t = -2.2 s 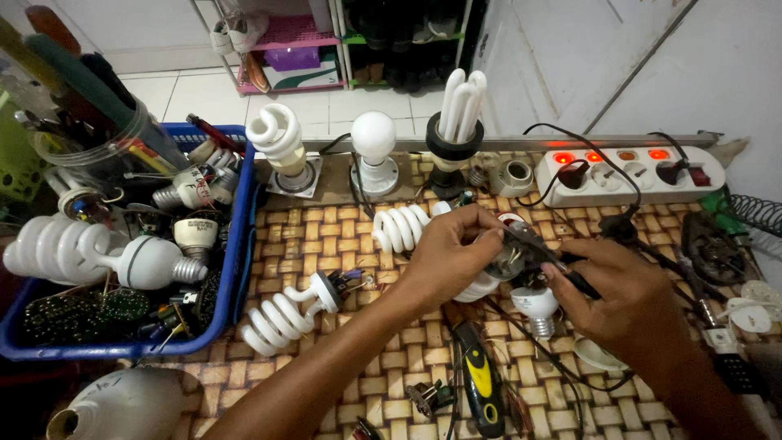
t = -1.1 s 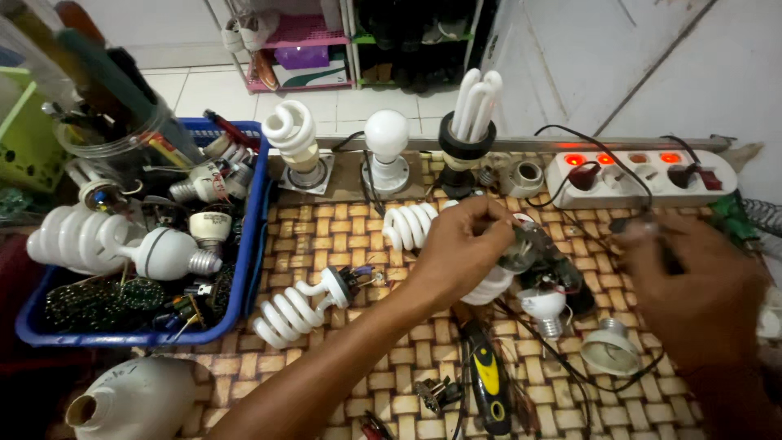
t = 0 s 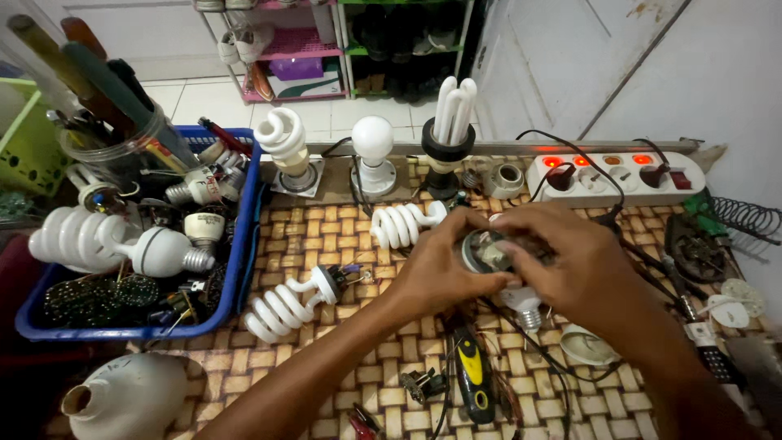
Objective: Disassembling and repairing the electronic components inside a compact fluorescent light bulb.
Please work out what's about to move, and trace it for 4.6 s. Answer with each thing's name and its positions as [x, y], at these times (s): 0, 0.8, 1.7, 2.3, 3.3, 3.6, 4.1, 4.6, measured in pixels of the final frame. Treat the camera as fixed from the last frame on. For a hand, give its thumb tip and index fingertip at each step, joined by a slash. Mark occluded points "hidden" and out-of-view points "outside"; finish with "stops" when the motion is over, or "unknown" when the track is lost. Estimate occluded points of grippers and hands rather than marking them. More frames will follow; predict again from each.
left hand: [508, 283]/[493, 231] [508, 277]/[498, 225] [485, 294]/[502, 263] [488, 287]/[509, 241] [496, 287]/[503, 229] [493, 284]/[497, 221] [491, 288]/[487, 227] [504, 296]/[491, 224]
right hand: [505, 257]/[495, 223] [546, 264]/[497, 225] [487, 234]/[480, 234] [541, 276]/[528, 249] [519, 259]/[510, 245] [496, 252]/[499, 238] [497, 281]/[507, 277] [518, 248]/[509, 239]

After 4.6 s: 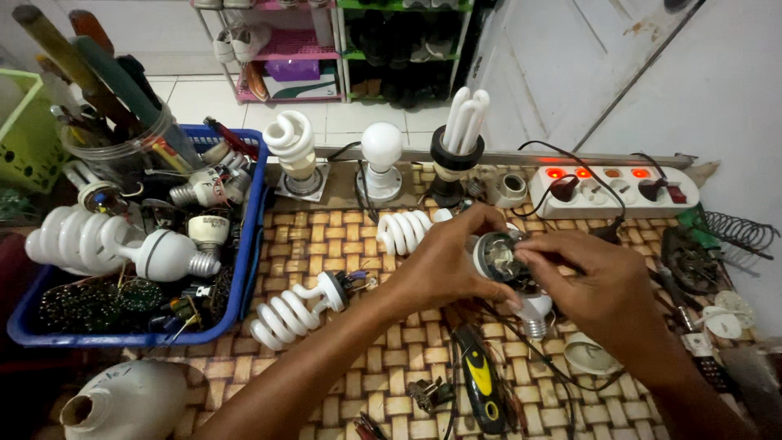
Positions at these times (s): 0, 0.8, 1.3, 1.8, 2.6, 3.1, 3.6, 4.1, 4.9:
white spiral CFL tube with open gray collar: [491, 258] [488, 258] [444, 233] [424, 228] [444, 230] [431, 214] [422, 210] [464, 218] [476, 238]
round circuit board with teal capacitor: hidden hidden hidden hidden hidden hidden [460, 205] [505, 199] [524, 232]
white spiral CFL bulb with exposed circuit: [406, 231] [406, 231] hidden hidden [341, 218] [338, 237] stops
white bulb housing with screw base: [534, 314] [545, 314] [551, 313] [551, 305] [549, 288] stops
left hand: [517, 306]/[504, 233] [513, 305]/[508, 242] [488, 234]/[457, 190] [468, 220]/[444, 176] [503, 239]/[487, 185] [484, 205]/[462, 163] [463, 186]/[446, 162] [485, 254]/[489, 189] [516, 274]/[513, 204]
right hand: [530, 258]/[522, 249] [519, 286]/[519, 277] [532, 316]/[536, 299] [435, 255]/[453, 227] [433, 246]/[409, 233] [458, 242]/[452, 235] [456, 215]/[455, 193] [516, 199]/[515, 181] [553, 236]/[563, 208]

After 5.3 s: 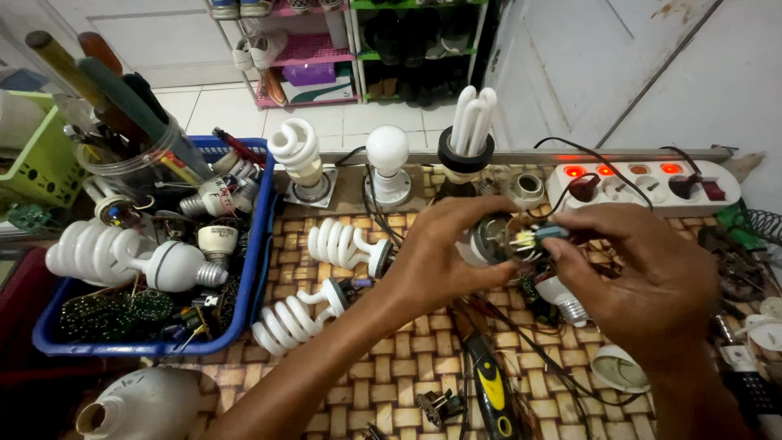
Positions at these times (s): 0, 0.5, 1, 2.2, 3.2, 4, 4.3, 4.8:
white spiral CFL tube with open gray collar: [480, 243] [484, 247] [486, 252] [476, 270] [472, 273] [471, 271] stops
round circuit board with teal capacitor: [527, 238] [522, 240] [521, 238] [498, 201] [493, 206] stops
left hand: [519, 268]/[516, 204] [529, 273]/[523, 209] [534, 277]/[522, 202] [504, 222]/[510, 189] stops
right hand: [546, 241]/[563, 219] [541, 237]/[556, 213] [542, 233]/[555, 209] [530, 223]/[515, 204] [519, 212]/[507, 211] [527, 219]/[521, 214] [523, 227]/[528, 205] [508, 229]/[507, 225]

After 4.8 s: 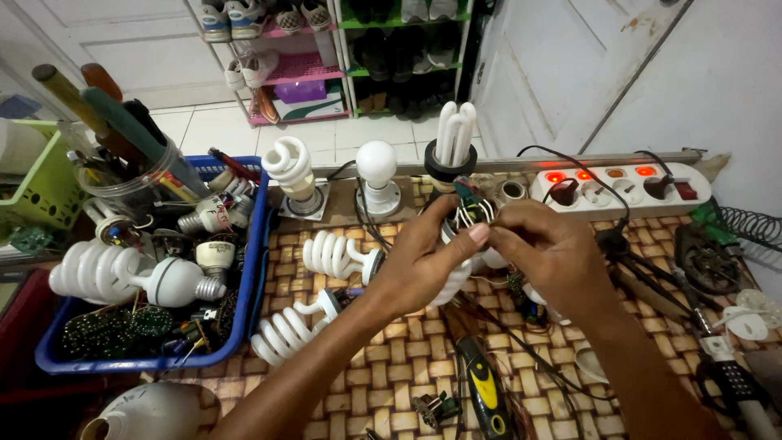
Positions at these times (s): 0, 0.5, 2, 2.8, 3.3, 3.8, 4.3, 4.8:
white spiral CFL tube with open gray collar: [452, 271] [446, 274] [451, 268] [465, 249] [467, 257] [462, 245] [467, 253] [459, 244]
round circuit board with teal capacitor: [473, 210] [469, 209] [465, 210] [483, 230] [490, 239] [489, 236] stops
left hand: [488, 229]/[486, 205] [482, 220]/[484, 206] [479, 229]/[485, 197] [504, 259]/[496, 221] [504, 265]/[491, 219] [504, 272]/[495, 213] [509, 271]/[498, 201] [499, 266]/[489, 212]
right hand: [490, 234]/[489, 230] [481, 232]/[477, 232] [507, 263]/[494, 248] [506, 235]/[493, 230] [502, 258]/[506, 221] [508, 249]/[509, 218] [508, 238]/[512, 218] [503, 247]/[503, 217]

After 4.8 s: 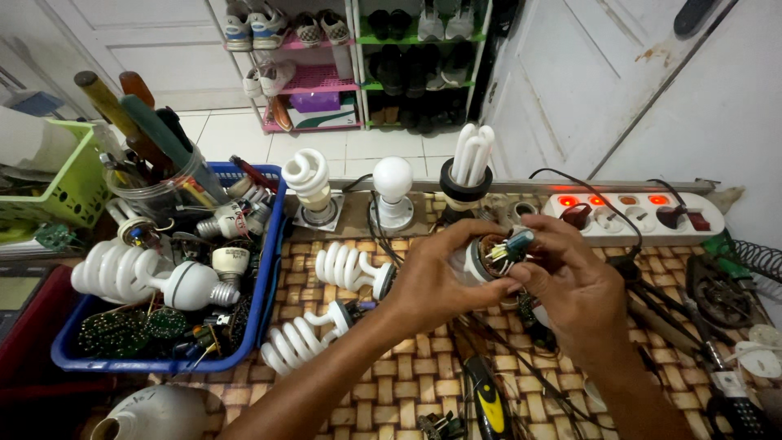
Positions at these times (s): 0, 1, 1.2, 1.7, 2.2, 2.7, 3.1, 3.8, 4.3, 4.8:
white spiral CFL tube with open gray collar: [474, 263] [485, 275] [484, 272] [483, 272] [485, 275] [484, 279] [487, 278] [490, 281] [492, 288] [494, 293]
round circuit board with teal capacitor: [500, 254] [510, 268] [509, 264] [515, 265] [515, 265] [511, 266] [511, 263] [509, 274] [513, 286] [514, 287]
left hand: [514, 287]/[505, 232] [517, 287]/[507, 238] [519, 289]/[508, 237] [522, 293]/[515, 234] [523, 291]/[514, 232] [522, 290]/[513, 238] [514, 289]/[502, 240] [505, 294]/[506, 248] [510, 309]/[508, 256] [512, 308]/[514, 258]
right hand: [517, 267]/[518, 238] [525, 270]/[541, 234] [518, 277]/[530, 245] [533, 272]/[531, 246] [535, 271]/[537, 244] [530, 270]/[529, 243] [503, 274]/[503, 257] [511, 267]/[513, 262] [525, 261]/[513, 259] [510, 265]/[513, 256]

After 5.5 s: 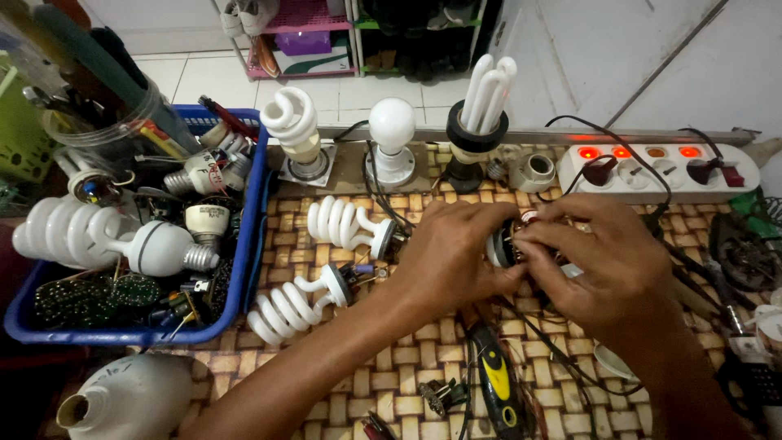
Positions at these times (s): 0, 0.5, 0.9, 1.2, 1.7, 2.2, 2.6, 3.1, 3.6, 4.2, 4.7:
white spiral CFL tube with open gray collar: [497, 247] [497, 250] [496, 246] [495, 245] [506, 253] [508, 253] [511, 257] [516, 262] [513, 264] [518, 273] [525, 280]
round circuit board with teal capacitor: [520, 242] [518, 241] [518, 237] [517, 236] [528, 240] [536, 242] [540, 244] [538, 253] [537, 254] [546, 263] [556, 271]
left hand: [515, 264]/[522, 219] [520, 263]/[520, 222] [524, 261]/[522, 215] [522, 261]/[515, 212] [538, 262]/[528, 218] [545, 268]/[537, 209] [546, 273]/[535, 211] [545, 277]/[532, 213] [541, 275]/[530, 225] [541, 285]/[538, 229] [557, 298]/[551, 243]
right hand: [522, 238]/[525, 232] [523, 245]/[522, 235] [533, 242]/[531, 230] [532, 240]/[529, 227] [547, 252]/[545, 232] [563, 252]/[563, 222] [566, 256]/[562, 225] [572, 263]/[571, 220] [551, 272]/[552, 265] [550, 281]/[551, 276] [555, 296]/[553, 294]

